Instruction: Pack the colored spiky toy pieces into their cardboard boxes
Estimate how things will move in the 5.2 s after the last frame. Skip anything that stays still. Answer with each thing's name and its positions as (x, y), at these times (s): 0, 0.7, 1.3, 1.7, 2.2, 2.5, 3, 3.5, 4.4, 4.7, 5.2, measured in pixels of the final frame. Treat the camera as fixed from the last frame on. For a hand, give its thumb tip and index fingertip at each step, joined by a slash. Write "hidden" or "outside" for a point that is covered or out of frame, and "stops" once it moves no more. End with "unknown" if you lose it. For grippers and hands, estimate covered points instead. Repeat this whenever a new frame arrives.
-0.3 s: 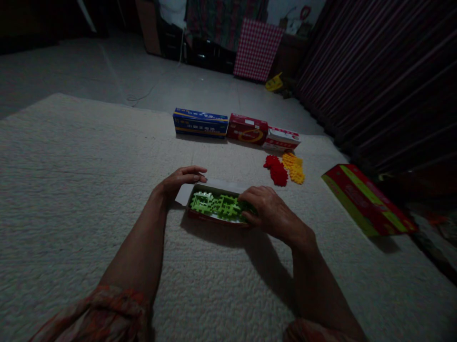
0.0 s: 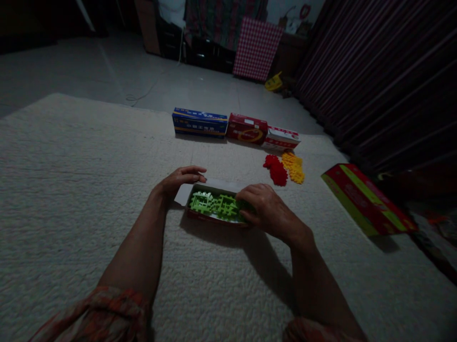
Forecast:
red cardboard box with gold swirl: (218, 206) (219, 206) (224, 205) (224, 205) (225, 206) (225, 204) (226, 212) (222, 212) stops
left hand: (201, 179)/(205, 172) (201, 179)/(205, 172) (200, 171)/(203, 165) (187, 175)/(187, 160) (196, 189)/(193, 166) (200, 191)/(199, 165) (200, 192)/(199, 185) (192, 194)/(201, 180) (198, 193)/(204, 179) (198, 191)/(204, 179) (196, 199)/(204, 183)
right hand: (243, 209)/(237, 205) (247, 207)/(241, 201) (275, 189)/(266, 183) (268, 198)/(261, 187) (256, 205)/(254, 190) (254, 206)/(257, 189) (274, 210)/(259, 197) (256, 212)/(253, 209) (252, 209)/(252, 203) (252, 209)/(252, 203) (252, 213)/(252, 206)

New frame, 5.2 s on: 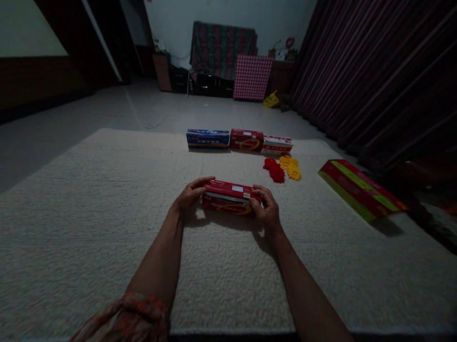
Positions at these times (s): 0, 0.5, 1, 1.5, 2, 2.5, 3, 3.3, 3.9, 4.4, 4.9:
right hand: (252, 199)/(251, 194) (255, 201)/(252, 196) (256, 200)/(253, 196) (254, 201)/(252, 197) (254, 201)/(251, 197) (253, 202)/(251, 197) (249, 201)/(249, 195) (249, 201)/(249, 195) (250, 213)/(248, 195) stops

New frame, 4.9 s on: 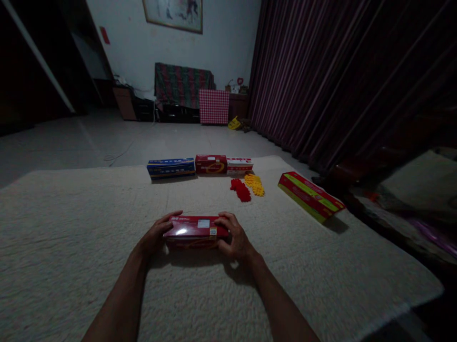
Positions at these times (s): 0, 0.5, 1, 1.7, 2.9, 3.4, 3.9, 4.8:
red cardboard box with gold swirl: (195, 232) (195, 231) (196, 230) (200, 226) (201, 222) (201, 221) (212, 212) (210, 211)
right hand: (221, 242)/(214, 224) (221, 242)/(214, 224) (220, 240)/(217, 220) (223, 232)/(221, 216) (221, 226)/(220, 211) (221, 229)/(220, 212) (231, 215)/(226, 201) (213, 220)/(210, 206)

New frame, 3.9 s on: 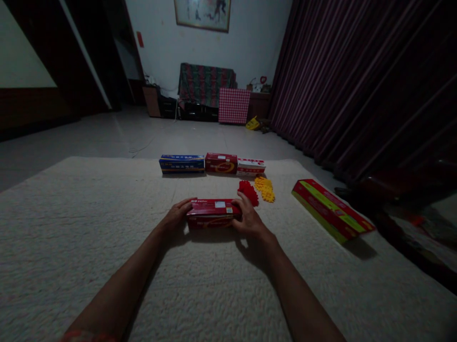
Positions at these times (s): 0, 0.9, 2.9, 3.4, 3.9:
red cardboard box with gold swirl: (213, 213) (210, 212) (284, 174) stops
left hand: (194, 204)/(198, 200) (184, 193)/(183, 191) unknown
right hand: (233, 218)/(230, 203) (213, 222)/(212, 206) (277, 174)/(287, 168) (258, 172)/(257, 161) (236, 169)/(232, 157)

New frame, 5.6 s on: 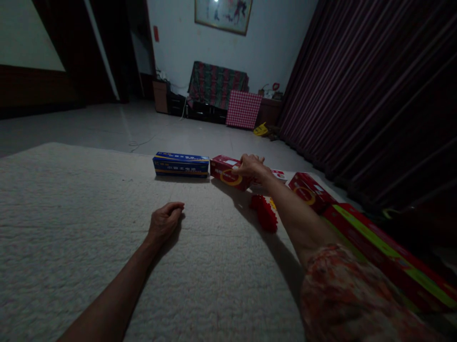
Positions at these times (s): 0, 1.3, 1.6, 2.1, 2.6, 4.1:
red cardboard box with gold swirl: (231, 172) (200, 246) stops
right hand: (233, 173)/(241, 163) (235, 276)/(232, 227) (237, 273)/(232, 223) (236, 277)/(231, 219) (232, 267)/(225, 221) (223, 260)/(216, 248)

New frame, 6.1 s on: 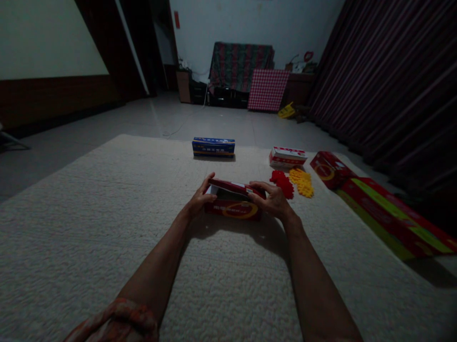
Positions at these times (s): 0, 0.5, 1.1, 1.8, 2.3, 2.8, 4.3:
left hand: (216, 196)/(214, 174) (215, 186)/(215, 179) (215, 188)/(213, 178) unknown
right hand: (250, 194)/(247, 187) (248, 199)/(246, 188) (254, 197)/(250, 186) (263, 178)/(258, 185) (259, 185)/(264, 176) (245, 205)/(251, 188) (261, 192)/(257, 188)

